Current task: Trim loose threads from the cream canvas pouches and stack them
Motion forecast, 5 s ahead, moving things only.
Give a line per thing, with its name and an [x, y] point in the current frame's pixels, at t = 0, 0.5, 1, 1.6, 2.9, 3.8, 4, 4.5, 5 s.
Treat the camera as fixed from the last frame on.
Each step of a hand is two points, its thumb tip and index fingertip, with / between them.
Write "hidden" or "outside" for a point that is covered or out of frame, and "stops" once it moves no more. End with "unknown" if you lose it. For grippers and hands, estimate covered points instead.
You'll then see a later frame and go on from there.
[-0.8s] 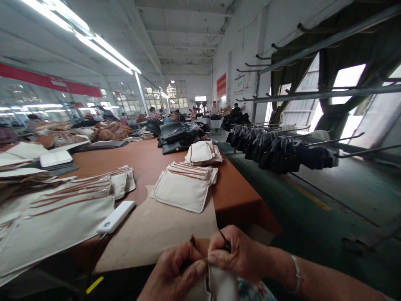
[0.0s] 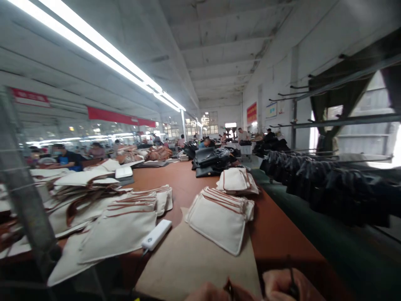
thin dark pointed trimming tool: hidden hidden [266, 261] [256, 293] [260, 281] [261, 293] [261, 291] [254, 289] [254, 285]

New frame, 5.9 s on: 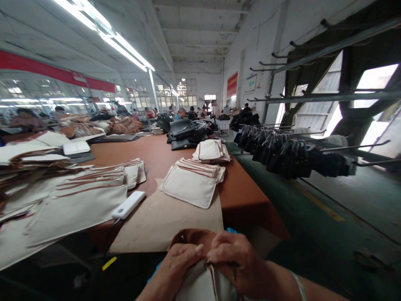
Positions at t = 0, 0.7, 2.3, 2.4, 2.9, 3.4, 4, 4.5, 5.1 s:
cream canvas pouch with brown trim: [204, 280] [209, 278] [220, 147] [212, 150] stops
cream canvas pouch with brown trim: [189, 186] [189, 186] [189, 186] [189, 186] [187, 187] [187, 188] [197, 210] [194, 251] [202, 268]
thin dark pointed trimming tool: hidden [228, 234] hidden hidden [217, 184] [229, 179] [216, 183] [212, 233] [223, 226]
left hand: [202, 246]/[200, 269] [214, 255]/[198, 272] [173, 200]/[173, 199] [182, 193]/[182, 189] [205, 181]/[208, 171] [202, 177]/[206, 178] [194, 200]/[193, 203] [192, 231]/[189, 239] [204, 255]/[198, 261]
right hand: [214, 265]/[209, 273] [215, 248]/[220, 259] [218, 131]/[218, 129] [214, 133]/[215, 126] [217, 186]/[214, 184] [222, 179]/[223, 184] [208, 197]/[199, 190] [199, 238]/[201, 240] [207, 246]/[208, 246]

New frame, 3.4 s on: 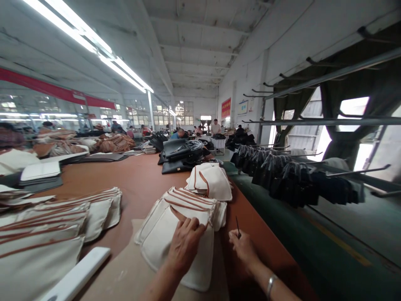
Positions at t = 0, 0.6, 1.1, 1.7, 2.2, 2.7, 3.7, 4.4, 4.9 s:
cream canvas pouch with brown trim: [177, 249] outside hidden hidden hidden hidden hidden hidden hidden
thin dark pointed trimming tool: [239, 229] [232, 287] hidden hidden hidden hidden hidden hidden hidden
left hand: [201, 232]/[206, 233] outside unknown
right hand: [230, 231]/[230, 237] outside unknown

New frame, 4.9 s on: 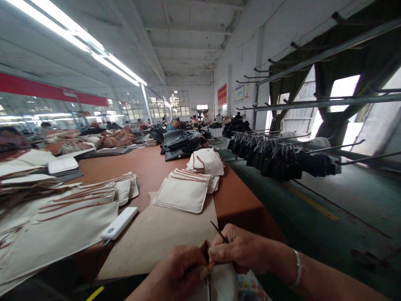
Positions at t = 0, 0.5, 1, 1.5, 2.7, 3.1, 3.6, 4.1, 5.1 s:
cream canvas pouch with brown trim: [214, 283] [215, 289] [219, 285] [209, 281] [199, 288] [190, 276] [196, 286] [202, 282] [206, 280]
thin dark pointed trimming tool: [221, 233] [226, 238] [232, 242] [238, 239] hidden [219, 227] [212, 239] [214, 231] [221, 235]
left hand: [213, 266]/[201, 287] [210, 275]/[197, 289] [206, 266]/[195, 280] [192, 271]/[182, 279] [210, 265]/[199, 271] [180, 269]/[176, 272] [200, 266]/[197, 273] [208, 263]/[200, 269] [190, 272]/[198, 267]
right hand: [208, 255]/[218, 270] [216, 284]/[229, 282] [219, 265]/[231, 271] [225, 252]/[232, 260] [193, 266]/[193, 267] [202, 254]/[211, 253] [198, 271]/[201, 259] [210, 262]/[206, 258] [213, 260]/[212, 261]

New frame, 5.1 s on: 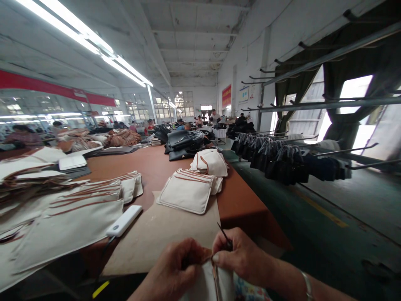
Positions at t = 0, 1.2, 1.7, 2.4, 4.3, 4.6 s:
cream canvas pouch with brown trim: [210, 283] [213, 290] [218, 294] [221, 293] [230, 292] [228, 293]
thin dark pointed trimming tool: [226, 237] [226, 242] [224, 244] [229, 247] [231, 248] [233, 241]
left hand: [194, 273]/[202, 269] [200, 251]/[197, 268] [214, 274]/[205, 288] [206, 286]/[204, 288] [220, 279]/[205, 296] [215, 292]/[201, 297]
right hand: [217, 263]/[216, 263] [221, 279]/[217, 280] [215, 278]/[218, 277] [220, 276]/[220, 278] [219, 279]/[232, 282] [222, 260]/[227, 281]

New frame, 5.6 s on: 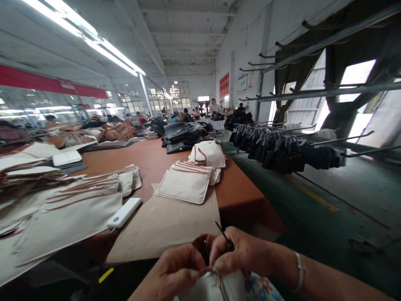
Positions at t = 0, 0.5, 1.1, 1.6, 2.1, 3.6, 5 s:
cream canvas pouch with brown trim: [213, 286] [217, 289] [215, 284] [218, 295] [219, 294] [220, 286] [226, 292]
thin dark pointed trimming tool: [225, 236] [223, 241] [223, 266] [223, 251] [223, 243] [234, 245] [223, 245]
left hand: [200, 273]/[199, 279] [201, 273]/[208, 272] [203, 273]/[205, 281] [205, 268]/[205, 279] [215, 261]/[211, 285] [208, 260]/[213, 288] [216, 264]/[207, 296]
right hand: [216, 276]/[214, 276] [217, 298]/[213, 285] [218, 294]/[228, 295] [223, 300]/[227, 293] [233, 300]/[214, 268] [226, 259]/[225, 266] [218, 287]/[233, 279]

